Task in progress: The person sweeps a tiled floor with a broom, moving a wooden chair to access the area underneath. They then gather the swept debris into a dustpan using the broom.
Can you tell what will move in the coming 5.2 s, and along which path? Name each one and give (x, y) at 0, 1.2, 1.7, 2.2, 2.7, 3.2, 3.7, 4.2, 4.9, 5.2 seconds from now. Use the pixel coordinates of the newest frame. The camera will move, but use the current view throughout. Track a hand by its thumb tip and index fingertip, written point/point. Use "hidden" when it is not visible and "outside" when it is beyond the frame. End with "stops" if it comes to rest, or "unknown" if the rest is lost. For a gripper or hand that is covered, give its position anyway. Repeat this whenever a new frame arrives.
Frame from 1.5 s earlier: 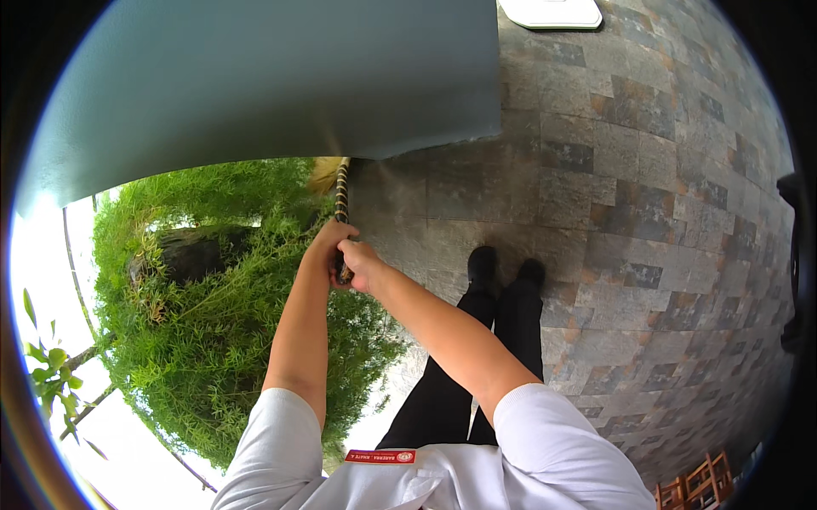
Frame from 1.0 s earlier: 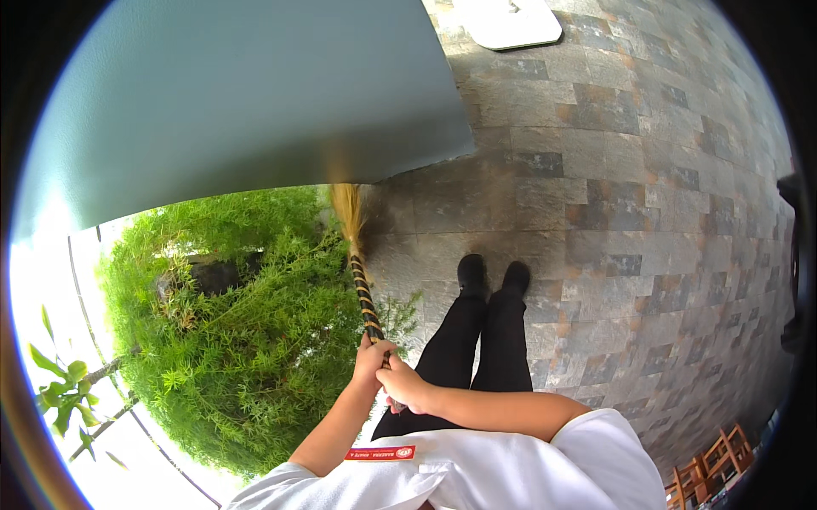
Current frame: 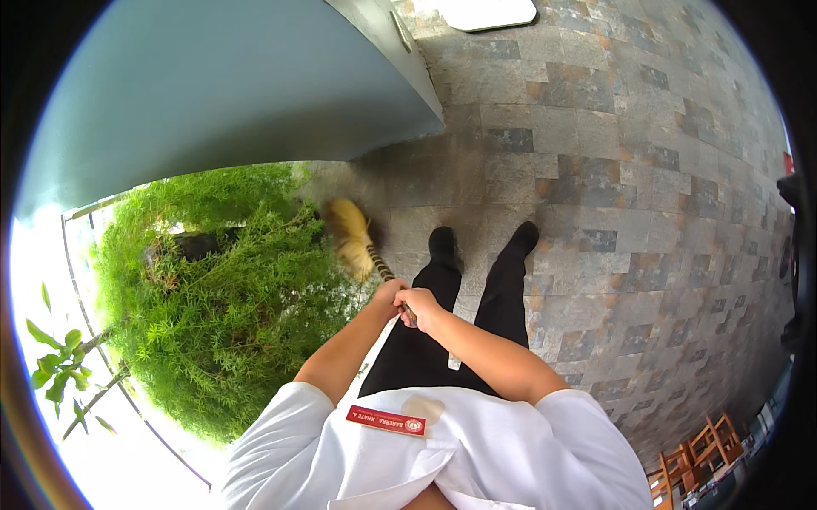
straw broom with black and yellow striped handle: (375, 256) (530, 213) (470, 257) (442, 223) (626, 165) (665, 159) (511, 221) (341, 234) (366, 214) (469, 198)
left hand: (407, 290)/(405, 293) (568, 299)/(556, 287) (532, 350)/(515, 333) (493, 260)/(475, 257) (631, 255)/(619, 237) (671, 267)/(655, 259) (599, 313)/(594, 317) (396, 237)/(397, 240) (430, 239)/(419, 239) (529, 281)/(508, 269)
right hand: (395, 304)/(401, 306) (559, 343)/(557, 312) (527, 402)/(519, 369) (498, 282)/(499, 280) (622, 282)/(621, 261) (649, 347)/(665, 306) (612, 405)/(608, 373) (412, 258)/(411, 255) (422, 254)/(417, 247) (514, 320)/(518, 287)

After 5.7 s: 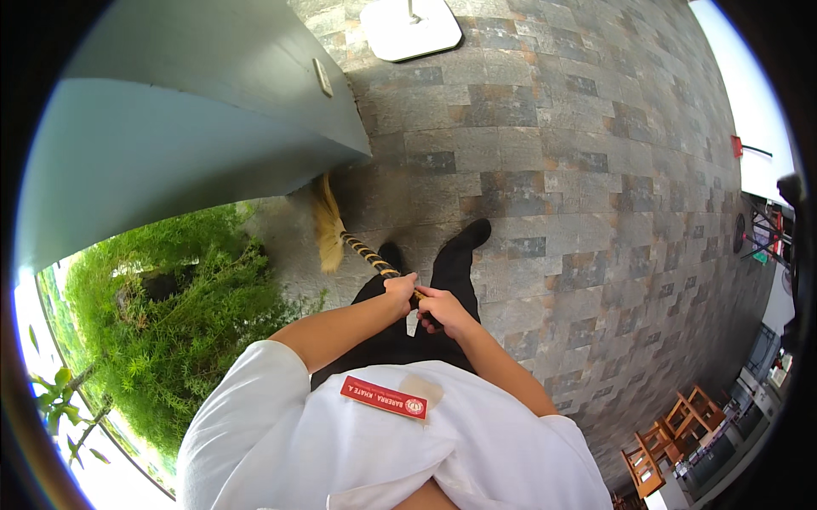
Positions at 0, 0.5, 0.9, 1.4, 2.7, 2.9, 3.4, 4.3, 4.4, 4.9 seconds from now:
straw broom with black and yellow striped handle: (356, 245) (573, 142) (565, 174) (600, 141) (573, 279) (617, 179) (644, 187) (639, 296) (661, 270) (657, 335)
left hand: (418, 274)/(412, 279) (583, 201)/(579, 202) (609, 267)/(603, 275) (603, 181)/(603, 185) (518, 151)/(508, 144) (518, 136)/(508, 130) (544, 141)/(533, 135) (580, 199)/(569, 190) (593, 214)/(583, 205) (607, 214)/(600, 204)
right hand: (426, 308)/(418, 287) (574, 217)/(577, 201) (628, 310)/(618, 279) (618, 198)/(615, 190) (555, 316)/(557, 320) (603, 219)/(602, 220) (633, 280)/(624, 267) (619, 315)/(618, 316) (645, 283)/(644, 286) (626, 385)/(618, 375)

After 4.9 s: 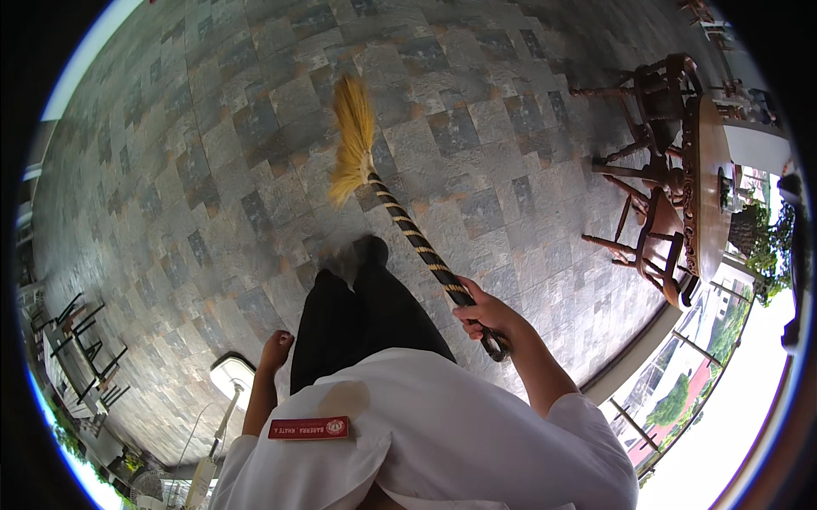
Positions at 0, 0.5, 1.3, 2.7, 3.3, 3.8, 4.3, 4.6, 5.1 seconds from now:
straw broom with black and yellow striped handle: (386, 198) (508, 316) (467, 120) (449, 21) outside (433, 5) (200, 45) (167, 40) outside
left hand: (291, 336)/(288, 336) (293, 257)/(288, 254) (296, 181)/(293, 180) (370, 152)/(363, 162) (371, 152)/(363, 164) (303, 129)/(304, 141) (281, 170)/(284, 181) (287, 166)/(291, 178) (274, 103)/(267, 101)
right hand: (457, 316)/(455, 282) (520, 335)/(520, 338) (451, 170)/(465, 162) (482, 48)/(480, 46) outside/(433, 6) (472, 2)/(475, 2) (223, 39)/(227, 35) (207, 20)/(207, 22) outside

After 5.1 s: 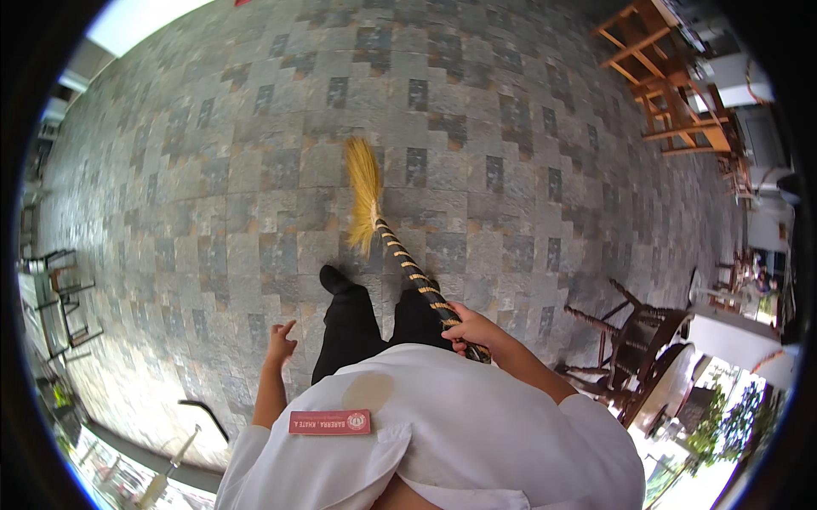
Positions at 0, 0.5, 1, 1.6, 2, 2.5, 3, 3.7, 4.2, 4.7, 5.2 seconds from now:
straw broom with black and yellow striped handle: (391, 240) (571, 328) (585, 271) (600, 177) (662, 261) (641, 173) (594, 128) (649, 153) (497, 81) (506, 59) (552, 66)
left hand: (298, 337)/(292, 325) (389, 285)/(384, 282) (454, 210)/(445, 208) (484, 199)/(474, 200) (530, 202)/(519, 204) (597, 222)/(587, 223) (603, 244)/(597, 246) (565, 207)/(557, 212) (550, 246)/(545, 253) (542, 211)/(537, 217) (506, 173)/(504, 181)
right hand: (445, 336)/(446, 302) (549, 361)/(550, 365) (571, 291)/(574, 293) (624, 249)/(615, 241) (662, 282)/(661, 282) (635, 185)/(633, 185) (598, 147)/(597, 149) (676, 170)/(674, 169) (532, 95)/(532, 94) (589, 65)/(578, 68) (566, 65)/(568, 64)

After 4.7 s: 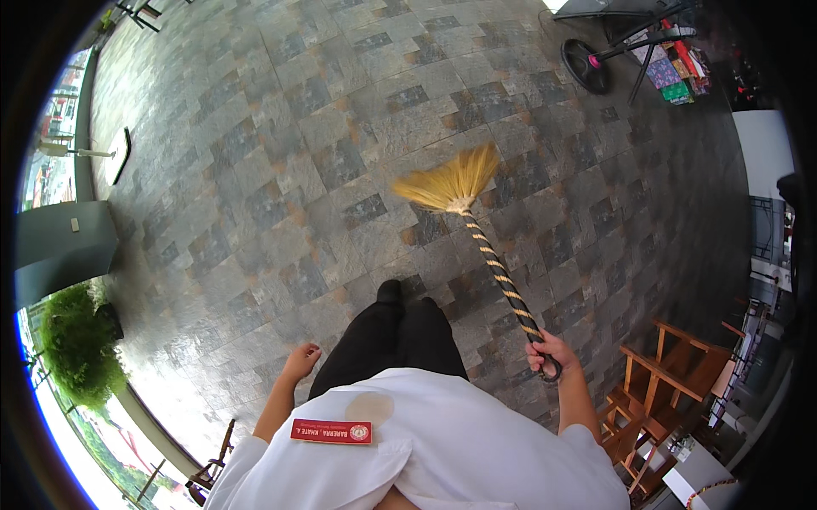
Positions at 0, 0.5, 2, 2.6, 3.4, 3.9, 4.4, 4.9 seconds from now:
straw broom with black and yellow striped handle: (477, 233) (533, 296) (428, 31) outside outside outside outside outside
left hand: (321, 351)/(318, 349) (335, 297)/(333, 299) (306, 99)/(305, 107) (302, 99)/(300, 110) outside outside outside outside
right hand: (536, 344)/(528, 330) (544, 312)/(548, 314) (453, 39)/(457, 40) outside outside outside outside outside

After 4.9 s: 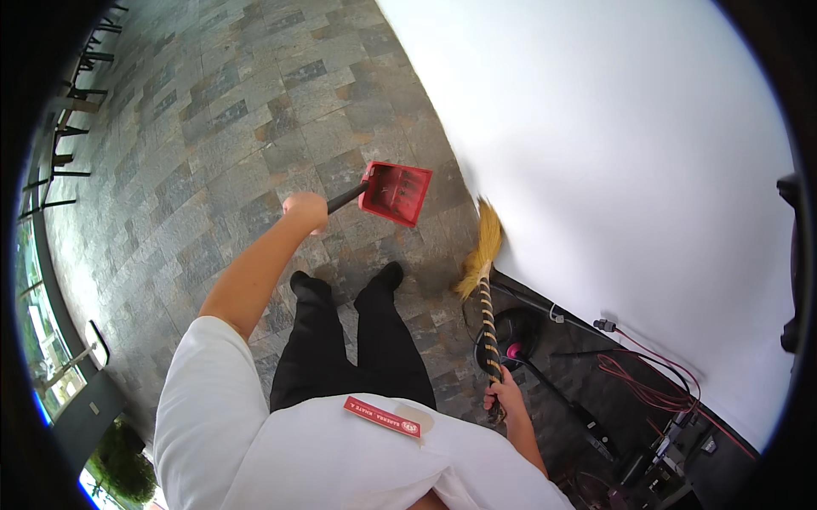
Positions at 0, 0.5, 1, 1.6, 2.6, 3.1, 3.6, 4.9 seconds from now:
straw broom with black and yellow striped handle: (485, 295) (261, 245) (252, 180) (186, 188) (186, 209) (134, 315) (115, 352) (109, 351)
red dustpan with long black handle: (380, 190) (233, 283) (218, 314) (249, 364) (271, 356) (267, 376) (283, 399) (278, 421)
left hand: (308, 228)/(310, 218) (214, 396)/(219, 397) (225, 398)/(227, 396) (246, 407)/(249, 406) (255, 406)/(257, 403) (256, 427)/(259, 425) (270, 429)/(271, 427) (226, 438)/(228, 434)
right hand: (488, 390)/(497, 365) (292, 308)/(299, 282) (326, 250)/(326, 214) (206, 204)/(208, 201) (187, 194)/(189, 185) (132, 302)/(132, 299) (115, 337)/(114, 331) (89, 325)/(92, 324)

